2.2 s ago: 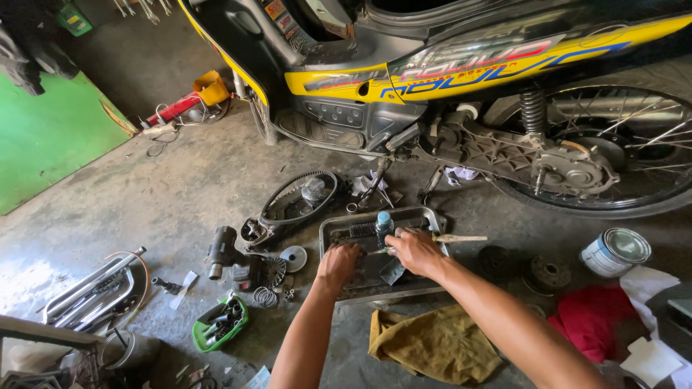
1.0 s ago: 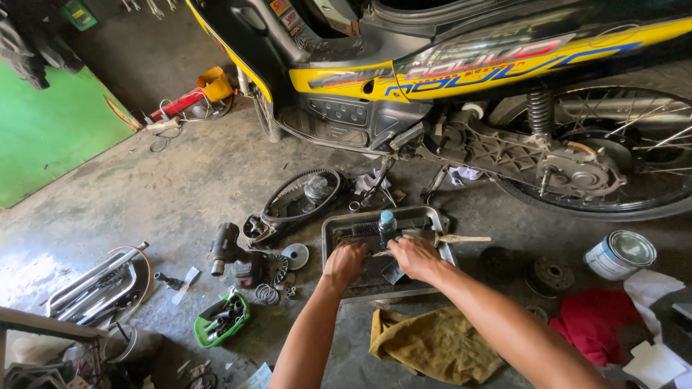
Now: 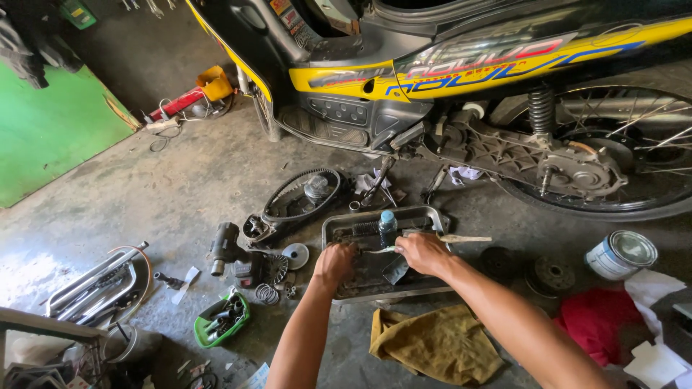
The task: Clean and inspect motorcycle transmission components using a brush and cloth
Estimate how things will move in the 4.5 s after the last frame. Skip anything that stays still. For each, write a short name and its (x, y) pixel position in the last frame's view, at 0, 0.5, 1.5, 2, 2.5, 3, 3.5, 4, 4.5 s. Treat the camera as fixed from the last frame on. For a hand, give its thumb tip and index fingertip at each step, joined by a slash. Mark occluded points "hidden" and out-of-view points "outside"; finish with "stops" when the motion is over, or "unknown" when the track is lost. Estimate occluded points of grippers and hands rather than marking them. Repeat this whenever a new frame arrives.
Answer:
left hand: (350, 255)/(353, 252) (353, 255)/(358, 252) (352, 257)/(358, 247) stops

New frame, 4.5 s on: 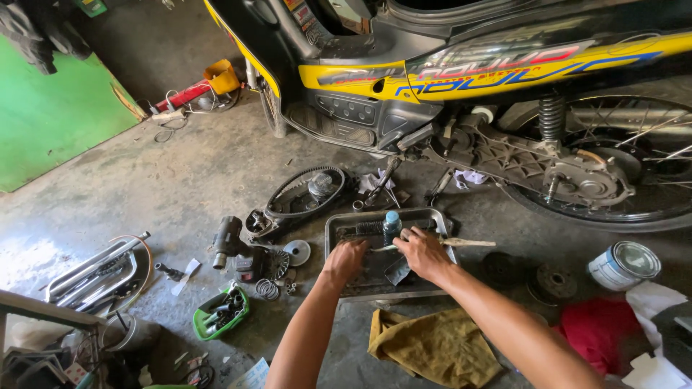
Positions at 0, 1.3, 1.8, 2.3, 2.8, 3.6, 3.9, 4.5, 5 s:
left hand: (362, 252)/(367, 247) (361, 254)/(366, 251) (362, 255)/(368, 250) (364, 255)/(366, 253) (359, 256)/(359, 260) (368, 245)/(364, 232) (374, 251)/(368, 235) (372, 257)/(367, 237) (379, 254)/(374, 236)

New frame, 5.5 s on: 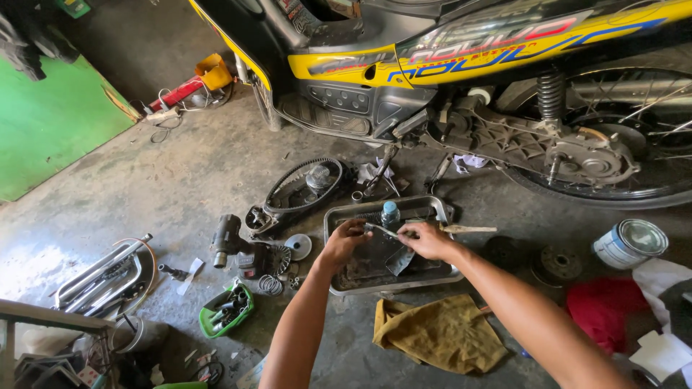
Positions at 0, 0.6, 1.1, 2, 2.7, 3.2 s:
green and white toothbrush: (387, 231) (382, 226) (384, 227) (382, 224) (398, 255) (409, 268)
small dark metal transmission part: (361, 228) (356, 224) (362, 225) (355, 223) (346, 228) (343, 233)
left hand: (374, 234)/(365, 220) (356, 215)/(357, 216) (356, 219)/(357, 219) (347, 218)/(351, 216) (354, 230)/(345, 225) (354, 231)/(356, 232)
right hand: (400, 240)/(397, 241) (394, 236)/(391, 236) (392, 236)/(391, 233) (391, 236)/(389, 231) (408, 261)/(409, 255) (415, 258)/(419, 252)

